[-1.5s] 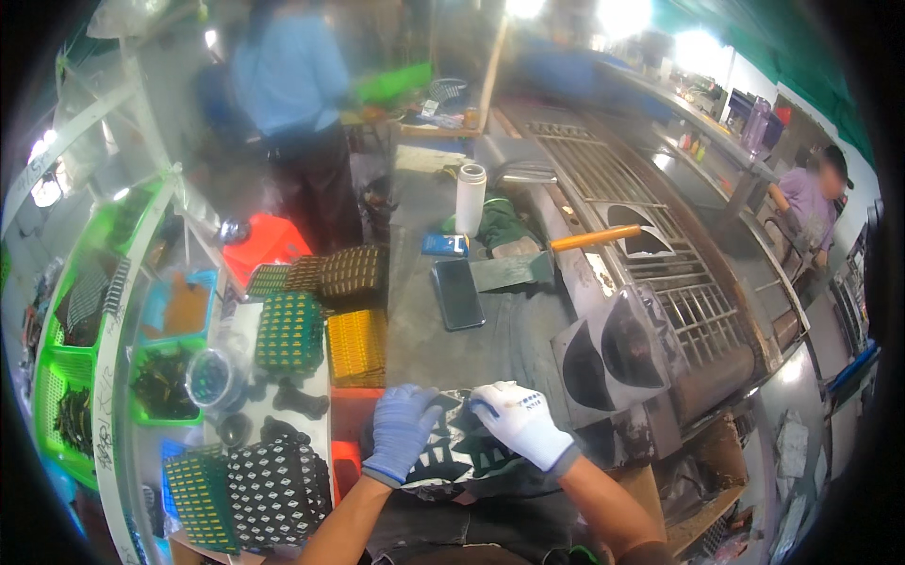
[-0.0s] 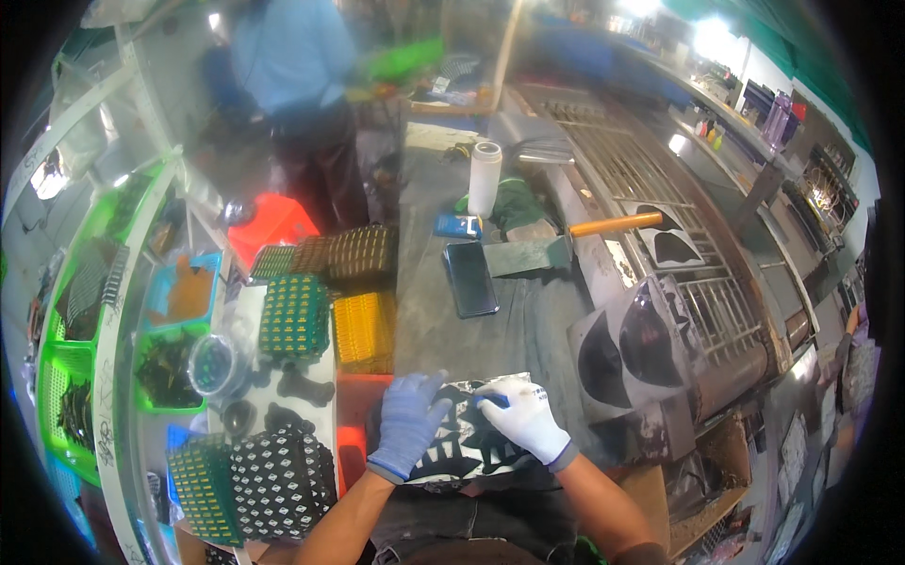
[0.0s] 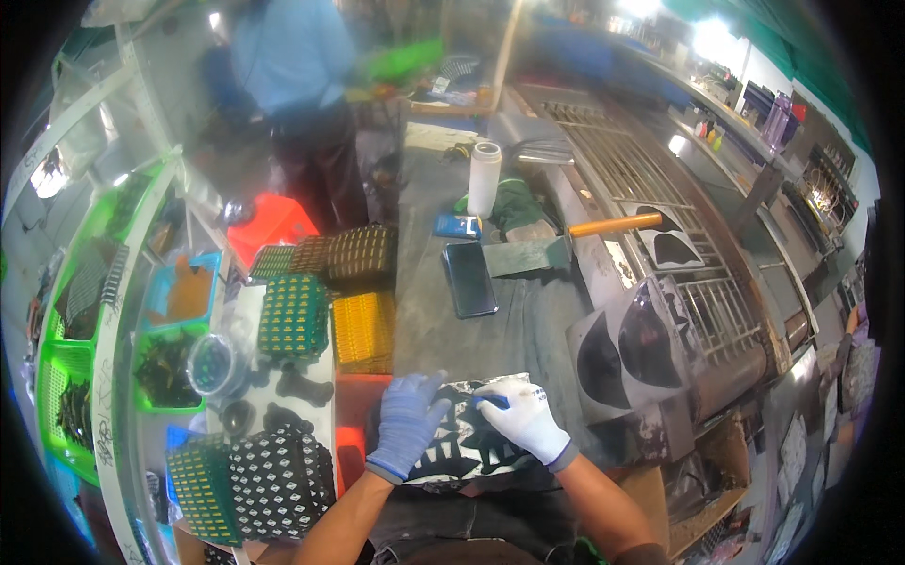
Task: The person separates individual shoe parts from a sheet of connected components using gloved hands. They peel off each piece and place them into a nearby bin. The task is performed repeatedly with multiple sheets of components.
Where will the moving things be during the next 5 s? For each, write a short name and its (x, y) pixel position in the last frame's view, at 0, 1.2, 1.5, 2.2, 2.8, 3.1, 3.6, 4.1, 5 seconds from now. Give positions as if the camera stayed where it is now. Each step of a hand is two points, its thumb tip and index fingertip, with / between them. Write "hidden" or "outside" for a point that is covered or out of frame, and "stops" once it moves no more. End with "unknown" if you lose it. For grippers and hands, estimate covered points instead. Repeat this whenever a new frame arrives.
bunch of black toothed shoe parts: (458, 431) (443, 445) (448, 446) (458, 459) (454, 459) (422, 457) (402, 466) (433, 462) (448, 458)
left hand: (447, 405)/(442, 377) (422, 437)/(420, 427) (444, 454)/(440, 427) (448, 461)/(444, 451) (446, 465)/(446, 452) (385, 441)/(388, 435) (408, 469)/(391, 454) (420, 471)/(411, 458) (424, 429)/(426, 430)
right hand: (480, 406)/(477, 396) (480, 434)/(475, 422) (476, 442)/(470, 435) (496, 476)/(493, 468) (488, 474)/(484, 462) (494, 468)/(490, 457) (440, 453)/(430, 445) (451, 463)/(439, 453) (488, 449)/(474, 436)

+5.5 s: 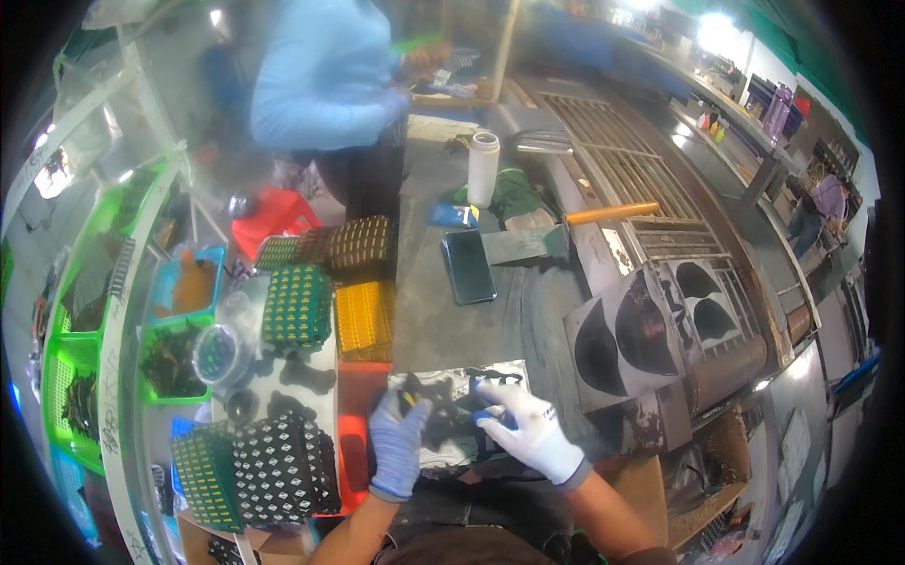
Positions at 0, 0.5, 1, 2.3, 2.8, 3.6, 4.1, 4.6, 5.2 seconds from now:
bunch of black toothed shoe parts: (438, 412) (452, 392) (454, 382) (453, 404) (453, 407) (453, 410) (440, 410) (446, 409) (451, 413)
grey sheet with black crescent pieces: (704, 301) (704, 301) (704, 301) (704, 301) (727, 350) (674, 301) hidden hidden hidden
left hand: (427, 401)/(413, 379) (459, 410)/(455, 390) (467, 398)/(465, 389) (452, 406)/(429, 359) (453, 411)/(432, 361) (453, 410)/(433, 361) (441, 408)/(421, 359) (442, 411)/(431, 364) (445, 413)/(437, 367)
right hand: (483, 419)/(481, 388) (501, 421)/(492, 413) (487, 408)/(492, 389) (706, 402)/(714, 382) (728, 395)/(745, 375) (682, 334)/(689, 310) (509, 425)/(503, 415) (505, 429)/(497, 418) (500, 440)/(488, 415)

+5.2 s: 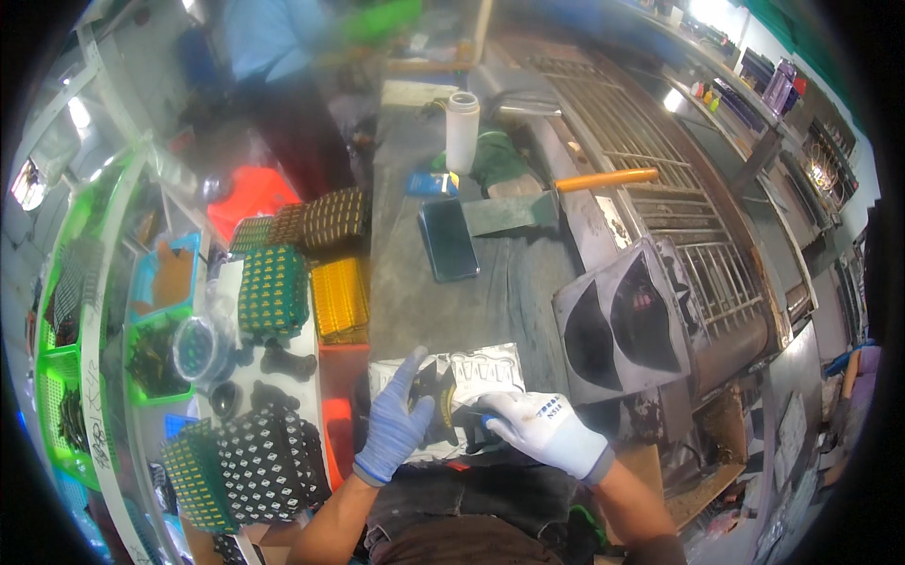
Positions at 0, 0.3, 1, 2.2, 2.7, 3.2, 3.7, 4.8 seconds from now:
bunch of black toothed shoe parts: (436, 401) (435, 402) (439, 398) (461, 445) (364, 436) (347, 438) (321, 426) hidden
left hand: (429, 401)/(418, 351) (430, 400)/(418, 349) (431, 400)/(420, 351) (454, 449)/(421, 406) (352, 441)/(337, 421) (342, 447)/(313, 414) (305, 432)/(289, 411) (229, 359)/(226, 347)
right hand: (488, 431)/(475, 404) (483, 427)/(465, 406) (502, 440)/(486, 426) (519, 463)/(516, 445) (528, 368)/(532, 345) (533, 371)/(534, 348) (540, 359)/(539, 339) (526, 369)/(529, 350)

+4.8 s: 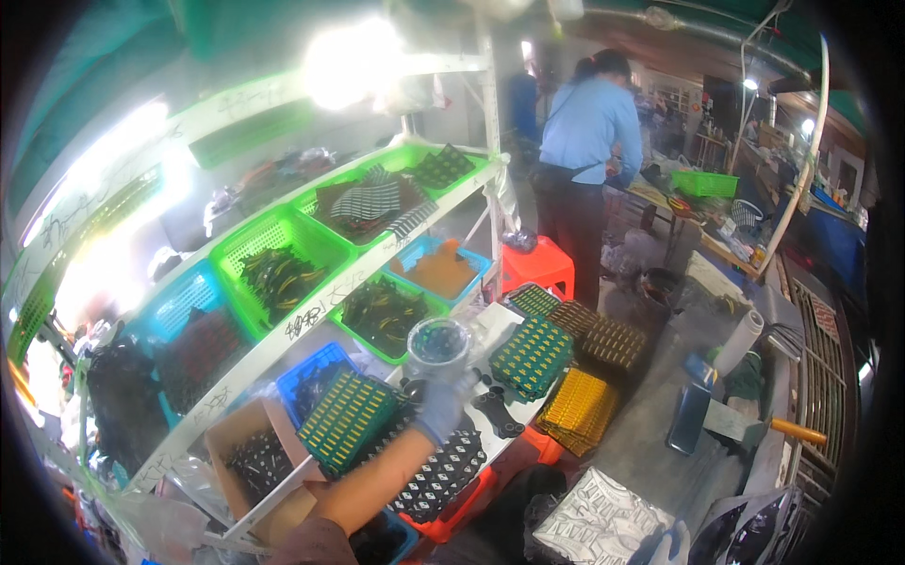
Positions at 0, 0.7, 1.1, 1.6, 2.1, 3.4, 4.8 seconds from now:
grey sheet with black crescent pieces: (742, 534) (742, 534) (742, 534) (742, 534) (735, 540) (719, 558) (719, 558)
left hand: (467, 375)/(468, 364) (536, 498)/(539, 475) (573, 470)/(582, 461) (586, 518)/(607, 491) (599, 512)/(615, 506) (727, 539)/(748, 500) (680, 447)/(689, 399)
right hand: (657, 539)/(668, 528) outside unknown

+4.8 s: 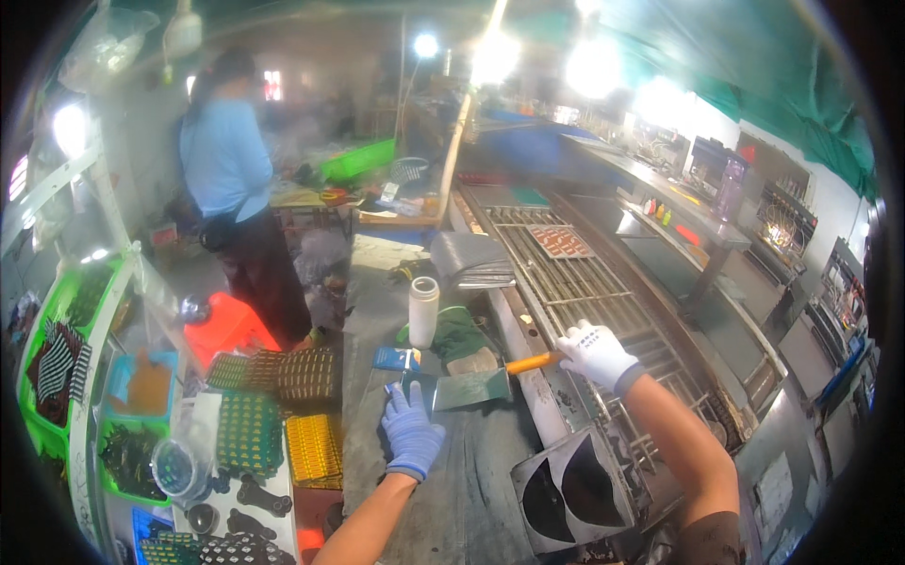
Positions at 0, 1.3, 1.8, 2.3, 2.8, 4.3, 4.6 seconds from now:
scraper with orange handle: (509, 374) (586, 238) (555, 206) (557, 221) (548, 222) (538, 215) (533, 214)
black smartphone: (420, 393) (450, 369) stops
left hand: (438, 427)/(410, 385) (531, 434)/(520, 410) (532, 437)/(521, 414) (521, 433)/(511, 416) (515, 435)/(507, 418) (517, 439)/(510, 419) (520, 441)/(512, 421)
right hand: (563, 368)/(566, 349) (620, 279)/(621, 279) (587, 234)/(590, 233) (567, 239)/(570, 244) (554, 237)/(555, 242) (547, 228)/(552, 226) (538, 229)/(545, 226)

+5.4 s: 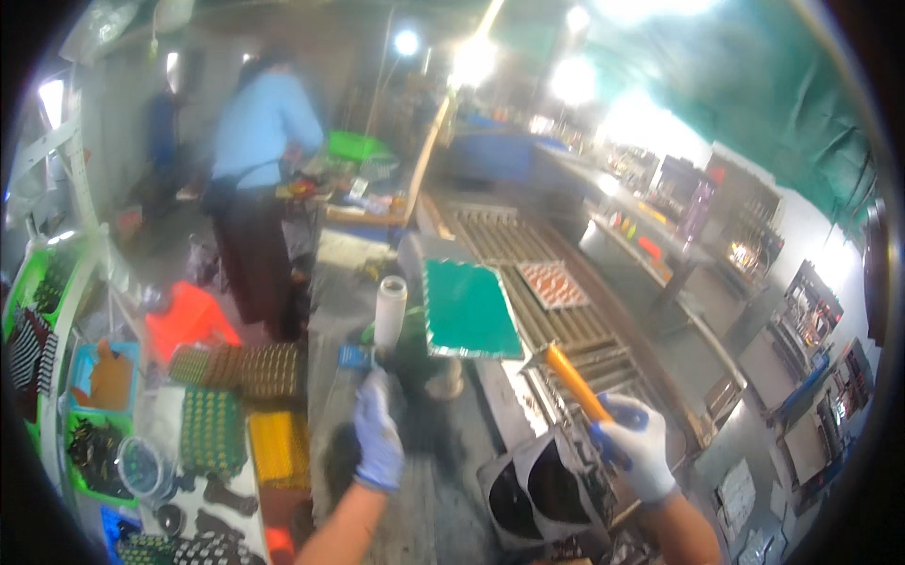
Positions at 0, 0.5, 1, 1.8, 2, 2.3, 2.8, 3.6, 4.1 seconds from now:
scraper with orange handle: (550, 352) (510, 465) (497, 409) stops
red lighter: (368, 383) (368, 383) (368, 383) (347, 393) (341, 398) (344, 403) (348, 399) (359, 392) (359, 390)
green-coated mold plate: (470, 309) (375, 513) (373, 506) (382, 505) stops
left hand: (382, 394)/(384, 374) (324, 521)/(301, 501) (335, 496)/(308, 474) (343, 407)/(338, 404) (335, 420)/(334, 410) (331, 425)/(331, 414) (332, 421)/(329, 410) (336, 392)/(332, 395) (332, 407)/(332, 400)
right hand: (599, 425)/(602, 401) (595, 499)/(588, 470) (566, 404)/(558, 387) (647, 489)/(639, 484) (637, 503)/(634, 493) (627, 516)/(630, 502) (623, 513)/(624, 501) stops

